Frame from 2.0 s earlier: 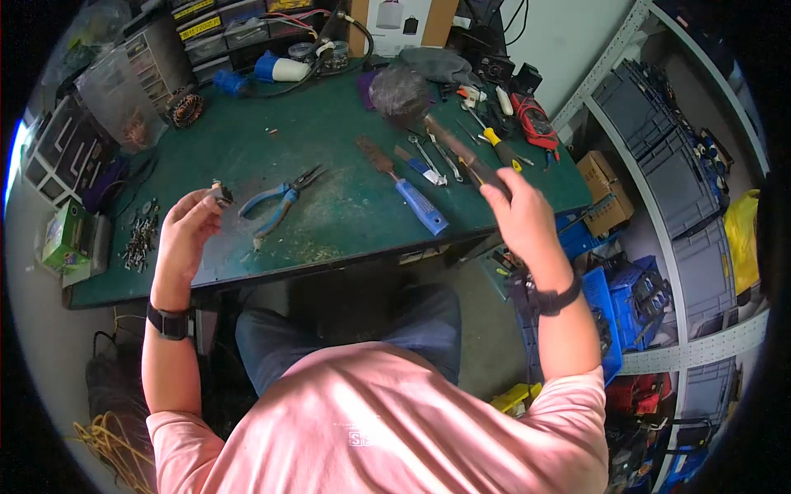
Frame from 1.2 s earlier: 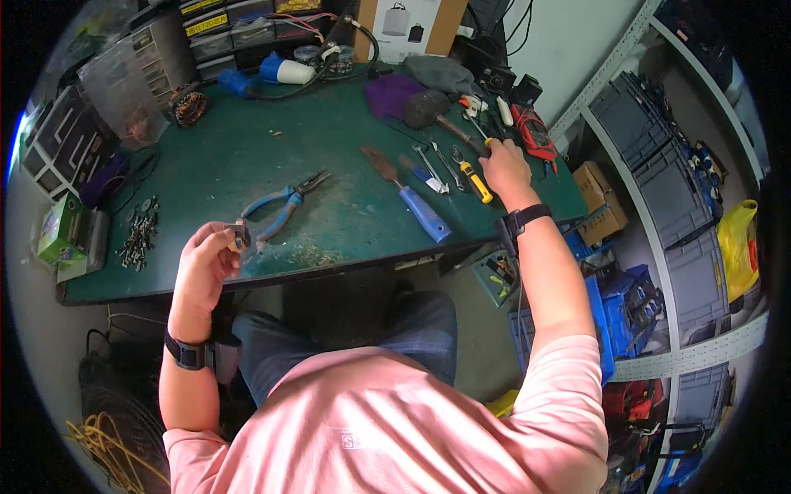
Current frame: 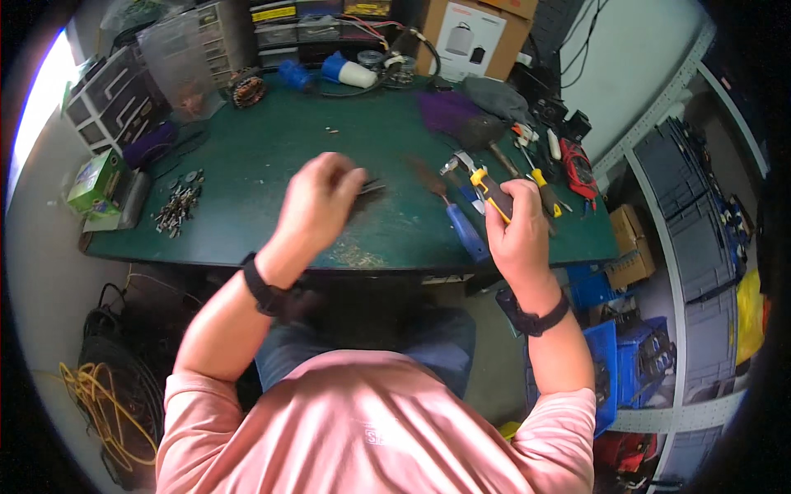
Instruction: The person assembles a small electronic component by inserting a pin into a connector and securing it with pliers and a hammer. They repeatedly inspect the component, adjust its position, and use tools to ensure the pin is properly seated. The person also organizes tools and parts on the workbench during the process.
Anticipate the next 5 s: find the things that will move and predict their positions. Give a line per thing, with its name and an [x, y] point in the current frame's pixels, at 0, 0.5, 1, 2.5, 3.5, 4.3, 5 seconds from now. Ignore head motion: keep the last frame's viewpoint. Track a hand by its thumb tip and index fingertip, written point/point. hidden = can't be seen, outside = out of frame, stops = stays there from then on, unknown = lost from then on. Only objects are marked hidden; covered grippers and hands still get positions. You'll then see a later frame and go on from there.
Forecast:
yellow and black ratchet wrench: [487, 189] [445, 224] [446, 241] [527, 199] [513, 205] stops
small metal socket: [450, 165] [407, 200] [408, 217] [276, 229] [273, 256] [375, 291] [424, 298]
left hand: [360, 175]/[350, 172] [404, 196]/[422, 210] [399, 211]/[420, 234] [276, 240]/[289, 227] [280, 263]/[286, 255] [384, 299]/[378, 285] [300, 219]/[306, 196]
right hand: [492, 202]/[506, 185] [443, 236]/[456, 208] [433, 253]/[445, 230] [527, 206]/[528, 198] [517, 203]/[525, 190] [382, 288]/[390, 283] [426, 295]/[427, 290]

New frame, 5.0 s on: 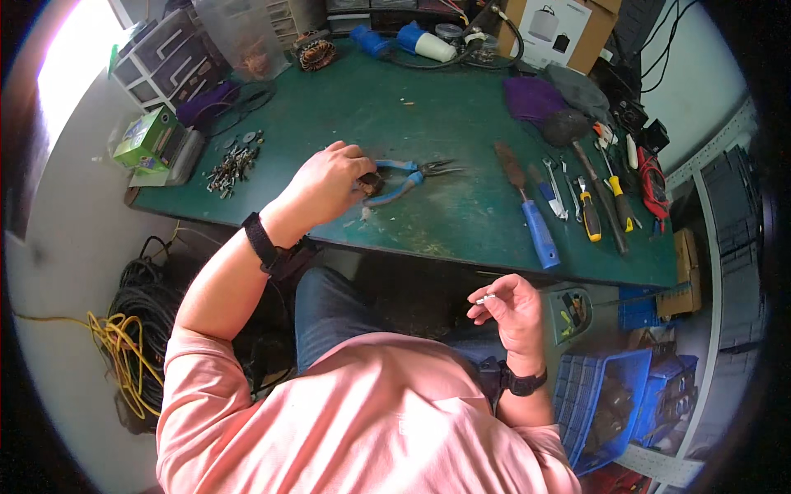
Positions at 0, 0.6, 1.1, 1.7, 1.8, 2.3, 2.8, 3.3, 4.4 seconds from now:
small transformer with yellow tape: [368, 183] [374, 201] [398, 246] [412, 239] [413, 239] [417, 251] [419, 258] [420, 257] [425, 250]
left hand: [363, 194]/[372, 170] [362, 221]/[360, 190] [397, 264]/[385, 228] [398, 241]/[397, 244] [398, 241]/[398, 242] [420, 273]/[400, 254] [420, 278]/[407, 252] [418, 276]/[400, 263] [399, 243]/[429, 255]
right hand: [487, 296]/[489, 290] [479, 278]/[466, 276] [401, 270]/[419, 221] [419, 250]/[419, 234] [421, 250]/[423, 232] [433, 256]/[431, 237] [436, 266]/[435, 242] [439, 254]/[439, 237] [441, 250]/[446, 246]

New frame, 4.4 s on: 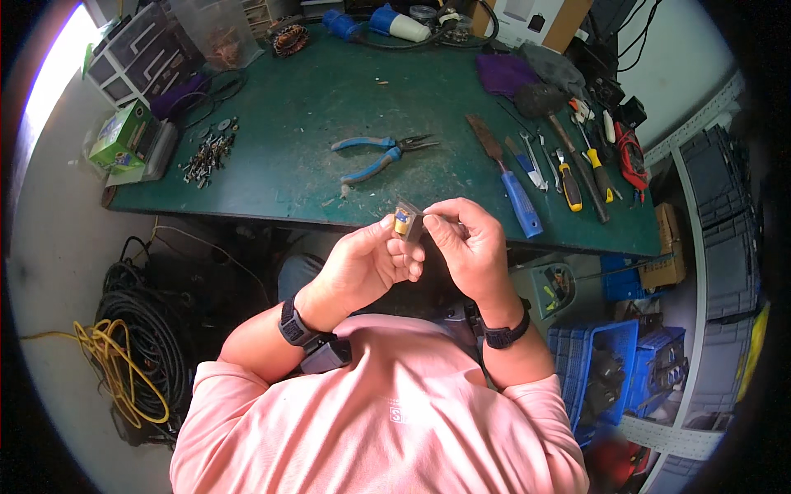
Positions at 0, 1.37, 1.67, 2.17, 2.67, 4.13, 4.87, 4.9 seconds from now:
small transformer with yellow tape: [408, 222] [409, 226] [413, 223] [417, 223] [420, 228] [429, 227] [386, 139] [381, 134]
left hand: [381, 217]/[412, 228] [381, 219]/[418, 223] [385, 220]/[421, 222] [398, 224]/[414, 214] [388, 218]/[406, 230] [395, 228]/[409, 232] [307, 212]/[318, 211] [291, 207]/[301, 204]
right hand: [424, 221]/[429, 218] [406, 249]/[428, 219] [418, 250]/[430, 211] [425, 247]/[435, 203] [418, 245]/[431, 208] [426, 246]/[432, 211] [385, 153]/[395, 145] [379, 143]/[390, 136]

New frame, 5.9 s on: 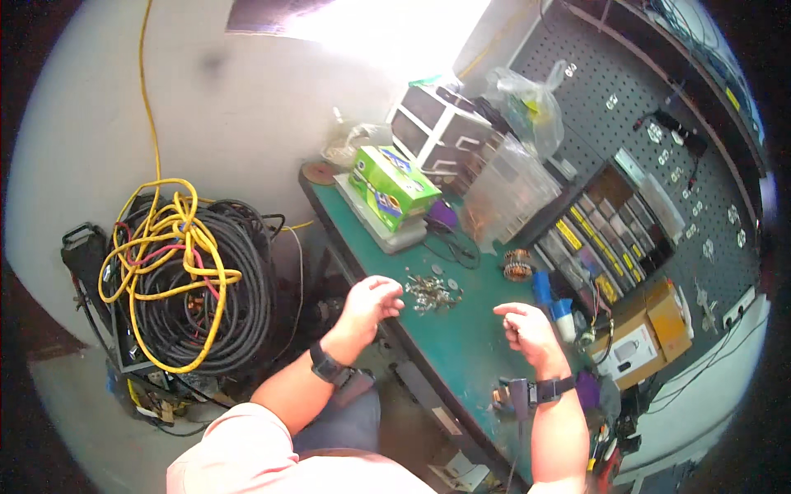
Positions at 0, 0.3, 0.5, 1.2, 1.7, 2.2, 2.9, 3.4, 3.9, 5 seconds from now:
green cardboard box: [393, 188] [393, 188] [393, 188] [387, 185] [394, 194] [385, 190] [498, 218] [539, 316] [525, 325] [523, 325]
flat clear plastic bag: [371, 216] [371, 216] [371, 216] [371, 216] [370, 214] [356, 202] [459, 228] [512, 340] [492, 333] [492, 333]
gray tool case with clear lid: [388, 230] [388, 230] [388, 230] [388, 230] [388, 230] [388, 230] [388, 230] [388, 230] [388, 230] [377, 213]
left hand: [394, 286]/[396, 286] [386, 276]/[389, 275] [383, 253]/[382, 247] [374, 238]/[365, 233] [383, 225]/[382, 227] [372, 216]/[374, 220] [470, 246]/[469, 248] [516, 324]/[516, 333] [494, 320]/[489, 300] [367, 213]/[361, 215]
right hand: [508, 321]/[496, 312] [469, 275]/[453, 266] [439, 219]/[450, 227] [404, 195]/[418, 198] [428, 190]/[433, 204] [415, 191]/[412, 205] [532, 244]/[521, 254] [558, 332]/[548, 343] [549, 332]/[559, 327] [408, 221]/[409, 237]

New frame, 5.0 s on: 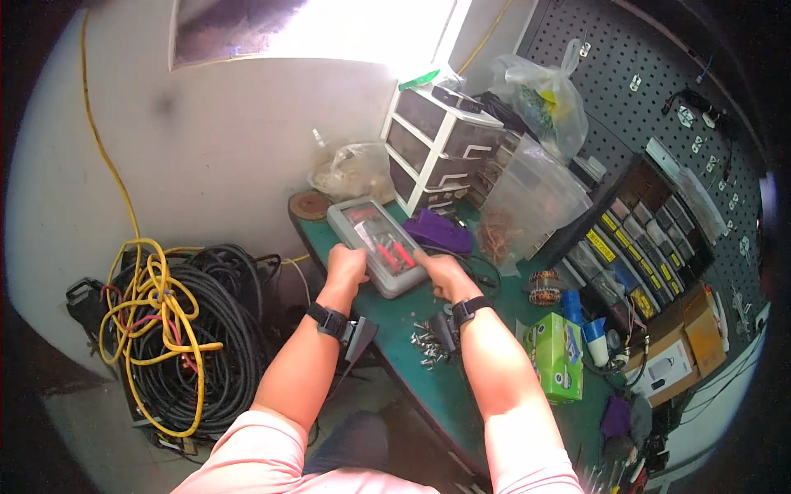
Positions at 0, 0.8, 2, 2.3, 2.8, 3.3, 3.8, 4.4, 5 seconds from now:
gray tool case with clear lid: [378, 246] [430, 274] [466, 446] [474, 445] stops
left hand: [365, 249]/[361, 250] [407, 275]/[390, 266] [438, 445]/[428, 449] [443, 441]/[428, 447] [441, 429]/[434, 439] [438, 431]/[435, 439] [444, 427]/[444, 435] [442, 428]/[436, 434] [453, 397]/[436, 367]
right hand: [415, 251]/[419, 267] [477, 304]/[474, 295] [503, 466]/[501, 454] outside/[498, 475] outside/[491, 468] outside/[489, 470] outside/[493, 469] outside/[501, 478] outside/[489, 478]

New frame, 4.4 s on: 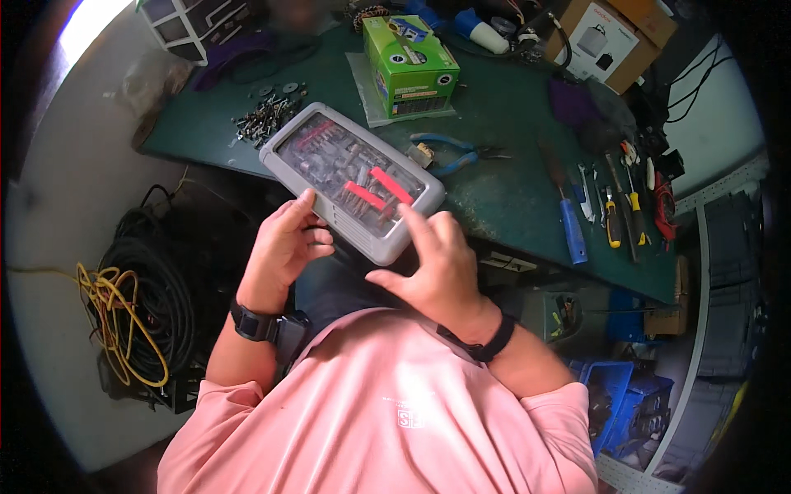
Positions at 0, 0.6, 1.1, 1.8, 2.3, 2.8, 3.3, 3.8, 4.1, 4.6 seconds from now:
gray tool case with clear lid: [352, 182] [361, 184] [451, 199] [452, 194] [459, 186] [459, 185] [454, 191] [453, 184] stops
left hand: [305, 191]/[319, 203] [291, 154]/[272, 143] [382, 241]/[364, 172] [453, 237]/[471, 194] [477, 220]/[488, 182] [470, 218]/[478, 182] [459, 226]/[471, 186] [437, 217]/[467, 181] stops
right hand: [381, 268]/[407, 208] [385, 269]/[391, 215] [514, 261]/[529, 247] [478, 235]/[466, 252] [476, 222]/[451, 215] [475, 220]/[457, 209] [481, 231]/[458, 225] [474, 220]/[460, 224] [475, 217]/[459, 222] [474, 222]/[466, 237]

